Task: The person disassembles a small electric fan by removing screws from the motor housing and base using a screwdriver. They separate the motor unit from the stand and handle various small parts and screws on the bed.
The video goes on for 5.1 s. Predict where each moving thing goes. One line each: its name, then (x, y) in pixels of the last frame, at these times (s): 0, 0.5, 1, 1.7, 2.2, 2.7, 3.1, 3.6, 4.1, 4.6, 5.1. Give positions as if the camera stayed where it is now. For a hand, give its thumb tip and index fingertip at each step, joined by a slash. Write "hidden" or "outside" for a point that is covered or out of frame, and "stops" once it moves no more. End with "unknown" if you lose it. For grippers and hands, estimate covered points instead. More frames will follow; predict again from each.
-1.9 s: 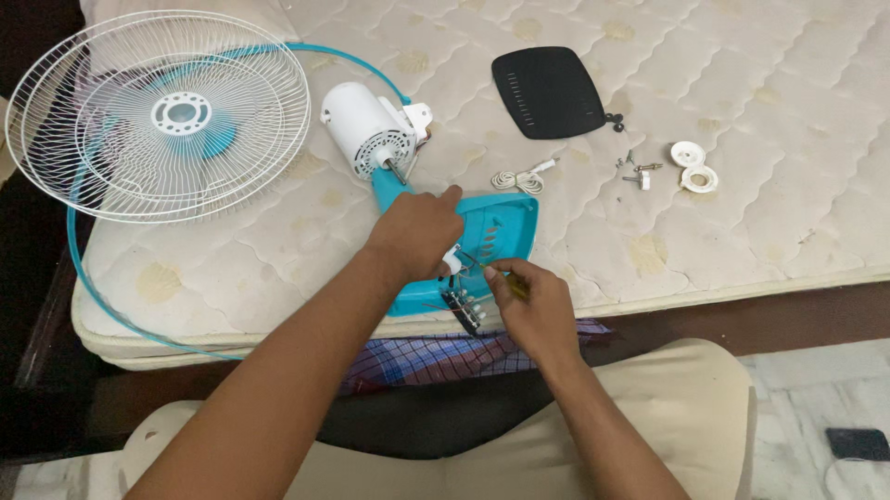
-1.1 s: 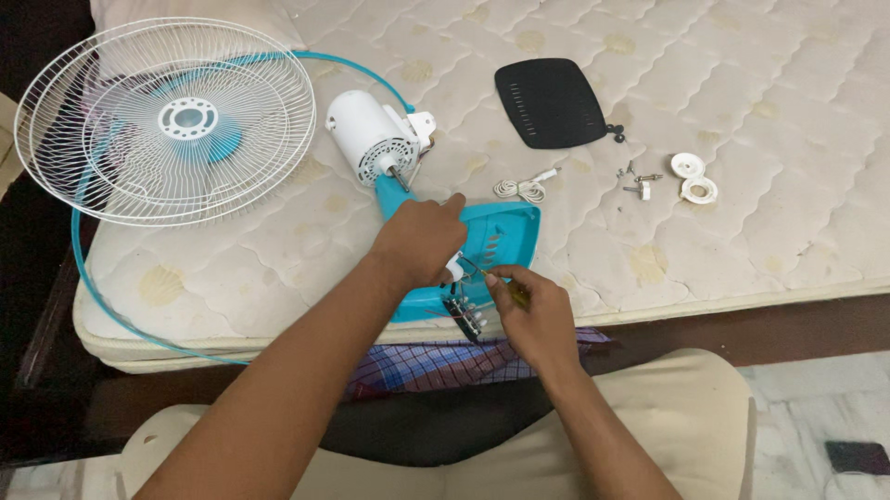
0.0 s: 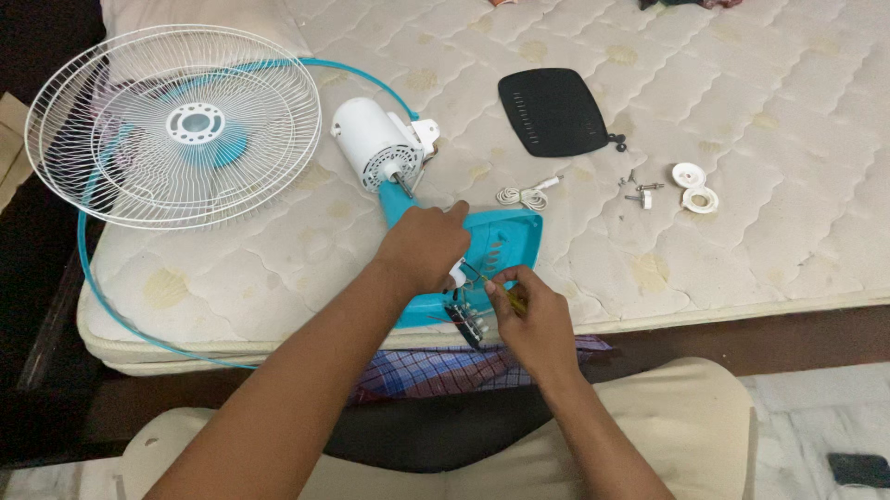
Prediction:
yellow-handled screwdriver: (506, 294) (503, 293) (500, 289) (497, 292) (492, 294) (488, 294) (486, 295) (484, 294) (481, 284) stops
right hand: (487, 286)/(497, 285) (488, 285)/(496, 285) (488, 279)/(493, 284) (481, 278)/(497, 302) (478, 284)/(490, 285) (475, 286)/(489, 284) (469, 290)/(493, 272) (467, 293)/(490, 276) (479, 284)/(487, 282) (484, 277)/(483, 292) (477, 279)/(484, 287)

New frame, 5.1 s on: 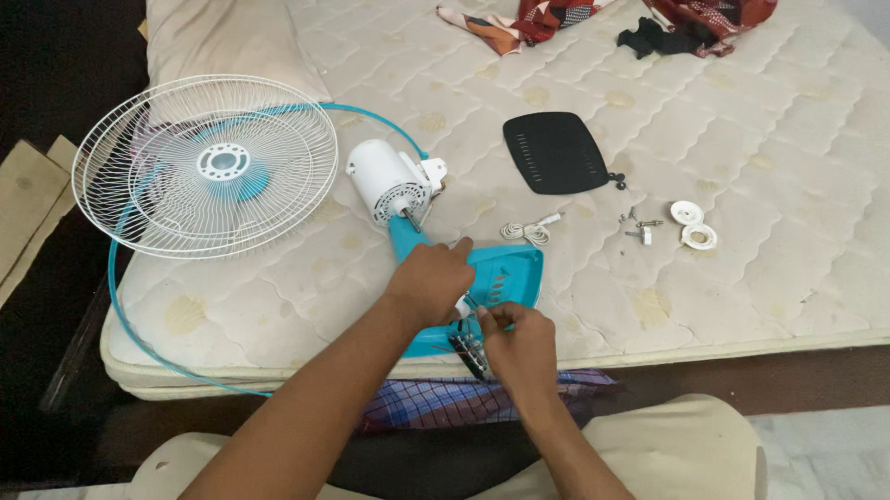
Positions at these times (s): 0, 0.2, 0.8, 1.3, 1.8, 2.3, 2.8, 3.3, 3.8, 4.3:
yellow-handled screwdriver: (483, 311) (482, 311) (493, 325) (485, 318) (492, 325) (484, 317) (480, 316) (483, 318) (486, 318) (517, 340)
black switch block with white buttons: (470, 353) (470, 353) (470, 353) (470, 353) (470, 353) (470, 353) (470, 353) (470, 353) (470, 353) (494, 358)
left hand: (447, 318)/(448, 288) (448, 314)/(451, 288) (445, 313)/(452, 289) (444, 310)/(451, 286) (445, 311)/(451, 289) (447, 316)/(451, 294) (441, 313)/(450, 294) (448, 310)/(453, 293) (447, 320)/(449, 297) (478, 329)/(479, 309)
right hand: (481, 309)/(488, 317) (487, 310)/(481, 322) (491, 310)/(485, 320) (482, 314)/(487, 314) (473, 322)/(489, 321) (480, 321)/(488, 320) (476, 315)/(483, 321) (483, 315)/(489, 317) (485, 313)/(484, 328) (496, 353)/(516, 349)

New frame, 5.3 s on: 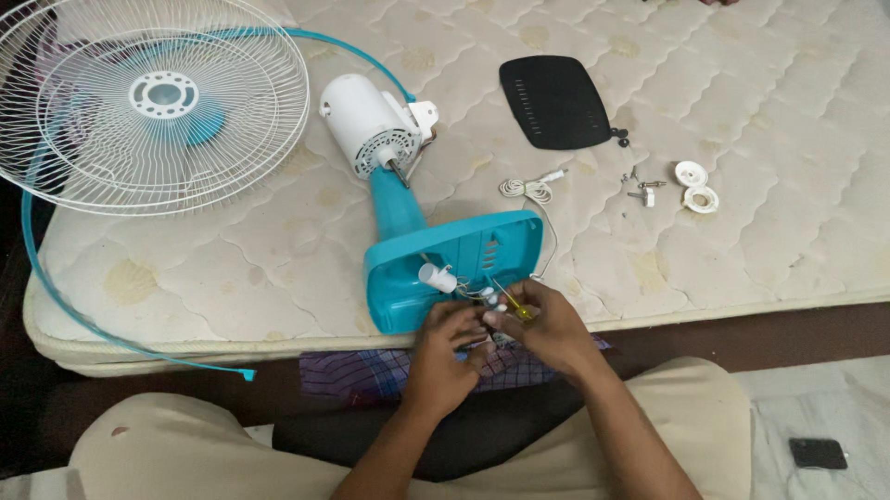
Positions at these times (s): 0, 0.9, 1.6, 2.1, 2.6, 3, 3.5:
yellow-handled screwdriver: (516, 304) (520, 297) (519, 310) (532, 286) (525, 289) (534, 285) (531, 280)
black switch block with white buttons: (489, 314) (488, 307) (492, 314) (496, 288) (493, 269) (504, 264) (512, 262)
left hand: (491, 346)/(484, 309) (473, 307)/(475, 304) (475, 308)/(474, 293) (498, 298)/(484, 291) (483, 274)/(476, 273) (508, 275)/(496, 272) (511, 282)/(507, 266)
right hand: (492, 319)/(503, 309) (502, 304)/(502, 296) (505, 312)/(502, 313) (497, 314)/(504, 275) (503, 298)/(504, 281) (508, 292)/(513, 278) (508, 279)/(515, 271)

